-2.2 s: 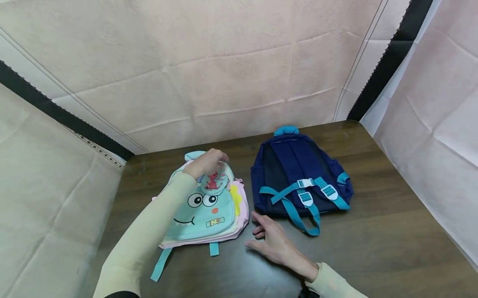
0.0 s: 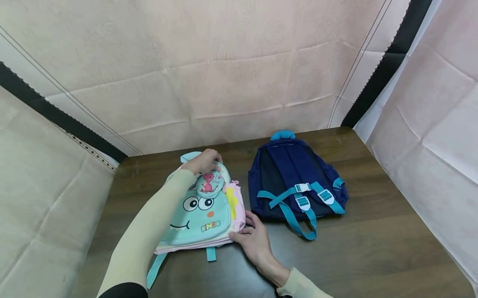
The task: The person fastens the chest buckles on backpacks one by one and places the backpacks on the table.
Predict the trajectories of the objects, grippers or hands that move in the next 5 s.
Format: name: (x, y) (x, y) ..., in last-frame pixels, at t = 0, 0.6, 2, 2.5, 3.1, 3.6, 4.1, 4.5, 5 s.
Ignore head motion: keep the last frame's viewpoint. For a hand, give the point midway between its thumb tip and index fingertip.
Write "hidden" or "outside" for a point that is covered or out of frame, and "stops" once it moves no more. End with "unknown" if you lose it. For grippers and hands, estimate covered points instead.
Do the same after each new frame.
pink and mint cartoon backpack: (199, 209) (199, 206) (205, 200) (205, 199) (206, 196) (207, 192) (210, 188) (211, 183) (208, 180)
left hand: (220, 167) (218, 161) (218, 147) (215, 142) (208, 136) (202, 132) (196, 128) (190, 127) (185, 129)
right hand: (236, 221) (235, 218) (237, 206) (234, 203) (228, 196) (224, 188) (216, 183) (207, 183) (200, 188)

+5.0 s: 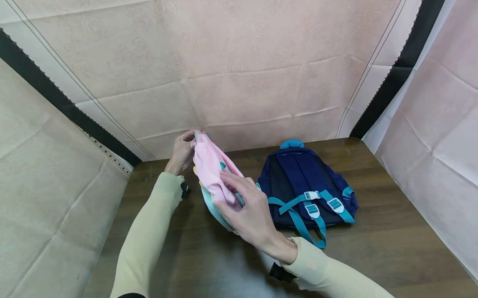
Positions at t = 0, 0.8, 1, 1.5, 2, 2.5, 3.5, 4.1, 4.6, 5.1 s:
pink and mint cartoon backpack: (222, 183) (228, 184) (229, 184) (228, 184) (219, 188) (208, 192) (203, 201) (205, 204) stops
left hand: (200, 134) (198, 137) (199, 137) (197, 137) (195, 140) (187, 148) (177, 165) (179, 171) (181, 173) (183, 175)
right hand: (216, 189) (249, 191) (248, 194) (243, 200) (238, 203) (236, 207) (236, 217) (233, 221) (241, 215) (241, 219)

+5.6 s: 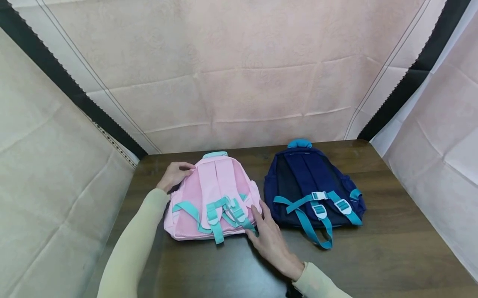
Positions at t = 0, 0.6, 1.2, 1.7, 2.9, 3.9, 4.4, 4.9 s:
left hand: (192, 170) (207, 170) (230, 202) (223, 201) (207, 201) (208, 199) stops
right hand: (247, 218) (249, 212) (236, 202) (228, 203) (219, 209) (222, 198) stops

